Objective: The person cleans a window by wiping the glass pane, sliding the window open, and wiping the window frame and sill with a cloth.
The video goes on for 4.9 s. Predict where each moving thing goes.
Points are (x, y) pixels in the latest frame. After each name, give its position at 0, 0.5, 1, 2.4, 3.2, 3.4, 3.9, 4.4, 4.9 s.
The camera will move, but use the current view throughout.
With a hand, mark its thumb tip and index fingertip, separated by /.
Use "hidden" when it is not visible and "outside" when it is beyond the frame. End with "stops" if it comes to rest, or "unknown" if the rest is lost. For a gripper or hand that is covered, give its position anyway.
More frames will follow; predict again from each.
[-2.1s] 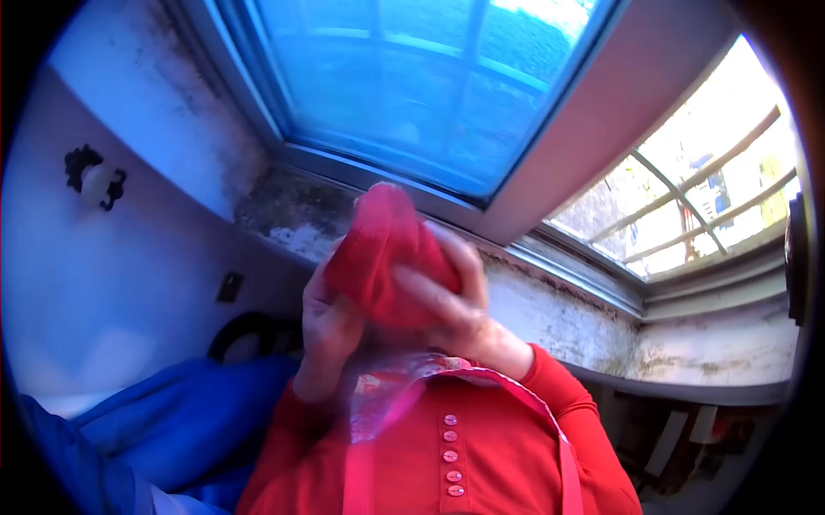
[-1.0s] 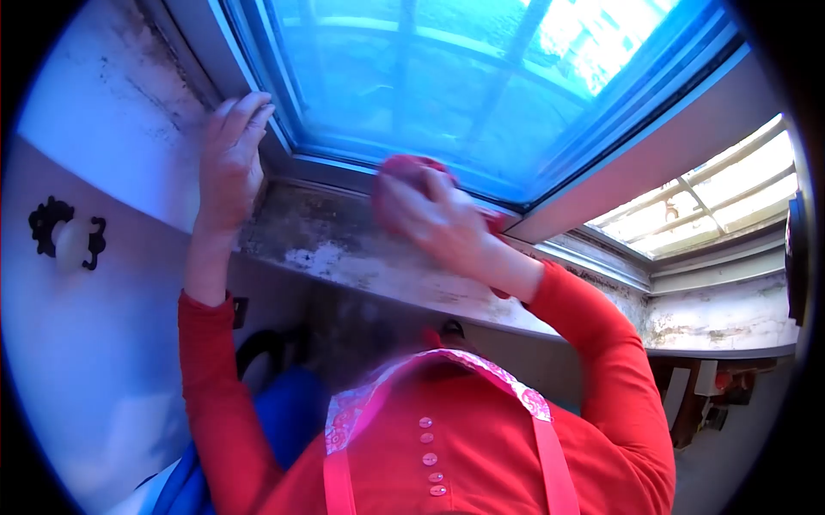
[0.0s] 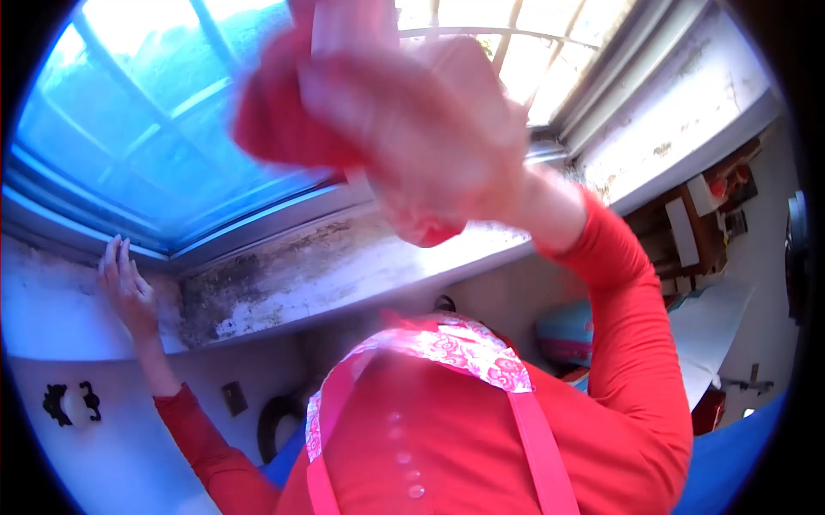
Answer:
red patterned towel: (322, 116) (407, 144) (389, 227) (512, 194) (573, 210) (571, 213) (563, 195) (551, 211) (625, 95)
left hand: (125, 264)/(123, 240) (337, 273)/(324, 233) (282, 290)/(244, 257) (399, 263)/(401, 216) (394, 279)/(395, 258) (409, 261)/(410, 245) (504, 248)/(523, 206) (487, 258)/(498, 214) (480, 221)/(489, 197)
right hand: (348, 133)/(320, 81) (427, 211)/(432, 149) (471, 244)/(466, 202) (576, 131)/(560, 129) (636, 199)/(635, 173) (651, 200)/(659, 187) (589, 136)/(596, 123) (570, 162)/(561, 131) (673, 23)/outside

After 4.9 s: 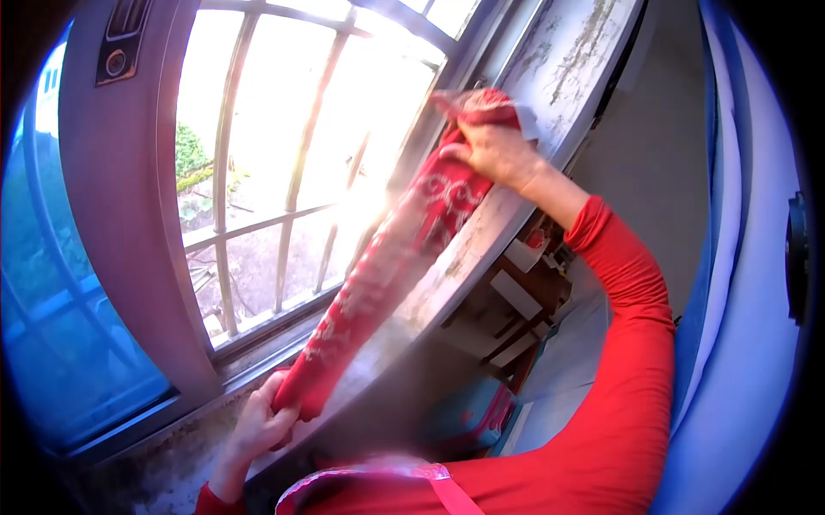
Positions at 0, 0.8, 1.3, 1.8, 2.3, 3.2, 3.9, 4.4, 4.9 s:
red patterned towel: (393, 257) (479, 171) (470, 145) (474, 143) (447, 284) (395, 362) (286, 404) (319, 383) (228, 442)
left hand: (300, 407)/(302, 383) (416, 394)/(415, 284) (446, 337)/(461, 268) (495, 313)/(500, 221) (491, 419)/(520, 365) (412, 436)/(436, 391) (289, 489)/(287, 462) (327, 474)/(330, 449) outside/(163, 495)
right hand: (441, 154)/(447, 110) (530, 17)/outside (503, 48)/(502, 45) outside (434, 151)/(436, 134) (366, 310)/(364, 287) (280, 338)/(288, 321) (326, 306)/(332, 290) (231, 397)/(226, 370)

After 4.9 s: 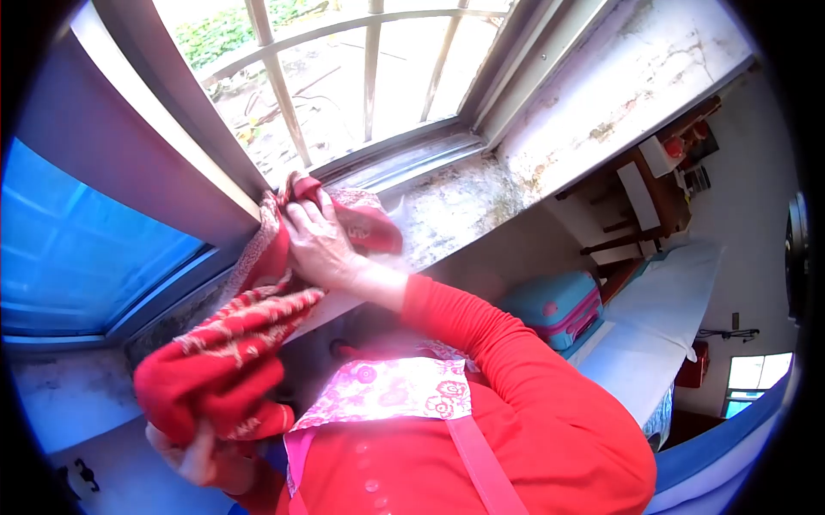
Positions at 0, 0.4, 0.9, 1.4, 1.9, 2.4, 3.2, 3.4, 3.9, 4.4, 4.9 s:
red patterned towel: (258, 309) (350, 240) (329, 246) (358, 227) (390, 212) (347, 232) (307, 270) (365, 232) (321, 254) (432, 214) (333, 275)
left hand: (197, 417)/(166, 379) (292, 355)/(293, 316) (296, 347)/(301, 308) (307, 335)/(320, 293) (314, 326)/(329, 300) (313, 321)/(329, 292) (286, 335)/(296, 297) (314, 323)/(332, 293) (304, 310)/(313, 274) (386, 301)/(413, 275) (322, 342)/(334, 314)
right hand: (284, 248)/(282, 215) (406, 176)/(437, 148) (330, 224)/(353, 179) (346, 190)/(385, 167) (434, 175)/(462, 145) (366, 223)/(388, 192) (305, 253)/(311, 225) (398, 196)/(416, 176) (310, 230)/(312, 227) (451, 166)/(445, 158) (293, 277)/(283, 224)

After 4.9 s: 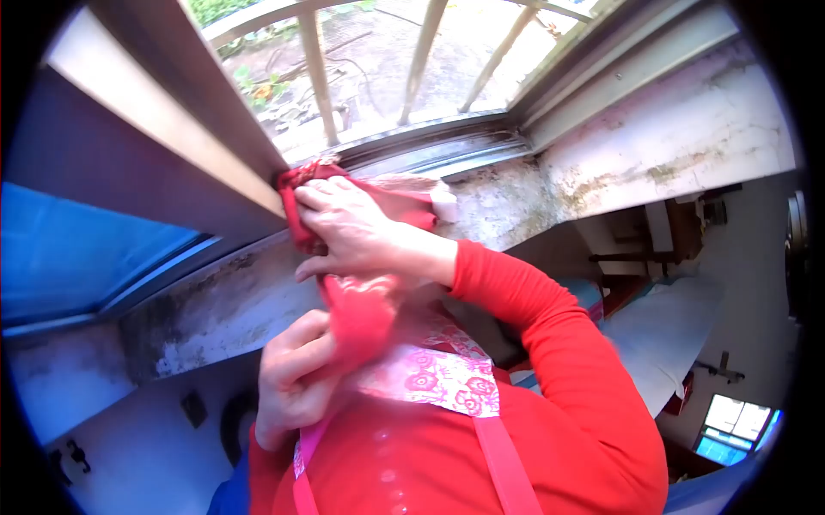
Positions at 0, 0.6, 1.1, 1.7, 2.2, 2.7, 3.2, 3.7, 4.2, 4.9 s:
red patterned towel: (355, 283) (455, 230) (408, 252) (408, 249) (450, 212) (355, 267) (337, 264) (397, 216) (421, 229) (371, 248)
left hand: (338, 363)/(358, 340) (405, 330)/(444, 305) (402, 335)/(436, 312) (367, 334)/(392, 312) (394, 313)/(431, 292) (312, 343)/(328, 312) (300, 345)/(311, 307) (358, 306)/(378, 280) (348, 315)/(374, 288) (320, 335)/(334, 306)
right hand: (306, 273)/(300, 211) (462, 173)/(472, 135) (359, 212)/(378, 174) (357, 191)/(392, 177) (474, 138)/(492, 142) (341, 196)/(345, 191) (297, 215)/(303, 197) (405, 180)/(424, 163) (416, 170)/(417, 161) (385, 200)/(376, 194)

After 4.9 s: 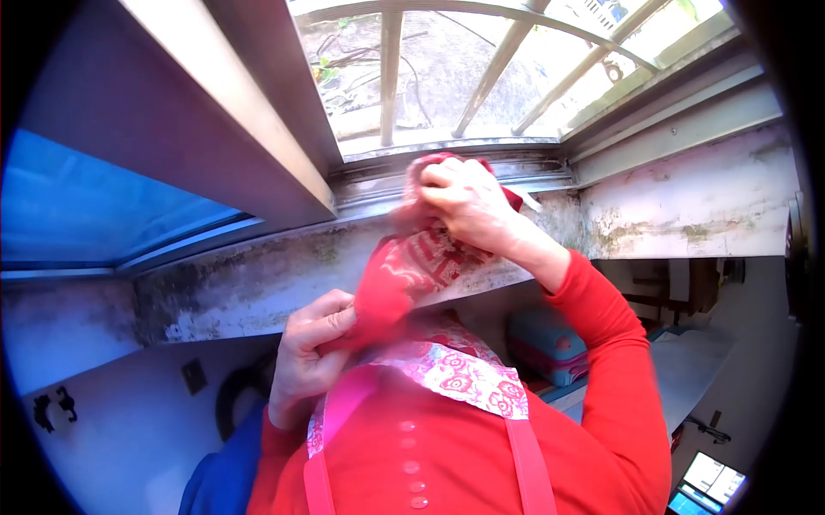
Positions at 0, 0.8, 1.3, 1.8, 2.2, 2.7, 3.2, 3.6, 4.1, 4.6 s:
red patterned towel: (415, 257) (422, 261) (405, 267) (402, 267) (490, 237) (479, 233) (475, 235) (456, 248) (359, 274) (478, 270)
left hand: (352, 335)/(373, 311) (360, 347)/(387, 323) (347, 342)/(369, 323) (359, 329)/(386, 311) (407, 313)/(435, 301) (404, 306)/(439, 292) (402, 318)/(434, 308) (380, 312)/(406, 294) (297, 337)/(300, 309) (341, 352)/(362, 340)
right hand: (433, 211)/(425, 203) (439, 217)/(434, 207) (424, 220)/(428, 215) (394, 230)/(393, 216) (527, 193)/(549, 188) (498, 206)/(518, 195) (496, 217)/(522, 196) (485, 205)/(497, 189) (370, 216)/(363, 205) (598, 217)/(563, 182)

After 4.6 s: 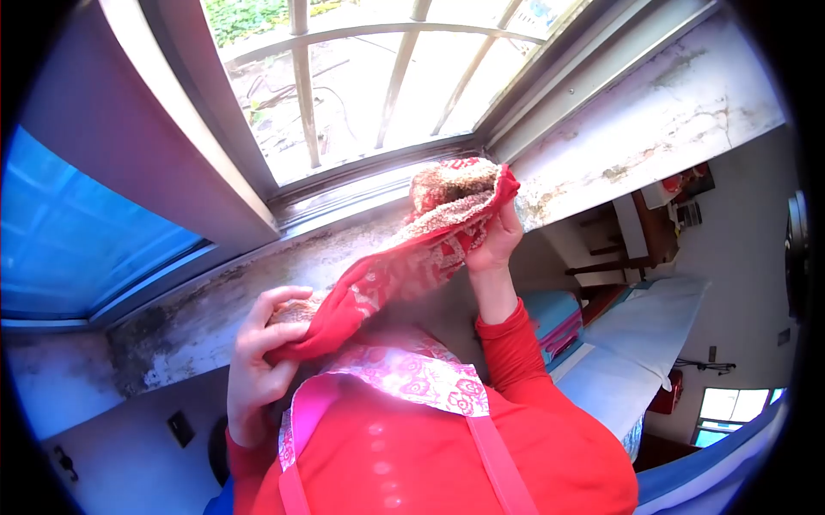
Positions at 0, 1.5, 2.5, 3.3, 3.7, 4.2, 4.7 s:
red patterned towel: (406, 251) (397, 263) (393, 254) (370, 231) (372, 250) (375, 223) (373, 252)
left hand: (301, 350)/(315, 331) (342, 330)/(327, 250) (296, 341)/(307, 315) (284, 351)/(291, 333) (315, 329)/(329, 309) (288, 325)/(292, 309) (300, 312)/(305, 296)
right hand: (513, 184)/(473, 162) (449, 233)/(446, 219) (460, 213)/(454, 189) (293, 256)/(284, 213) (382, 214)/(372, 184) (283, 203)/(283, 196) (323, 227)/(328, 198)

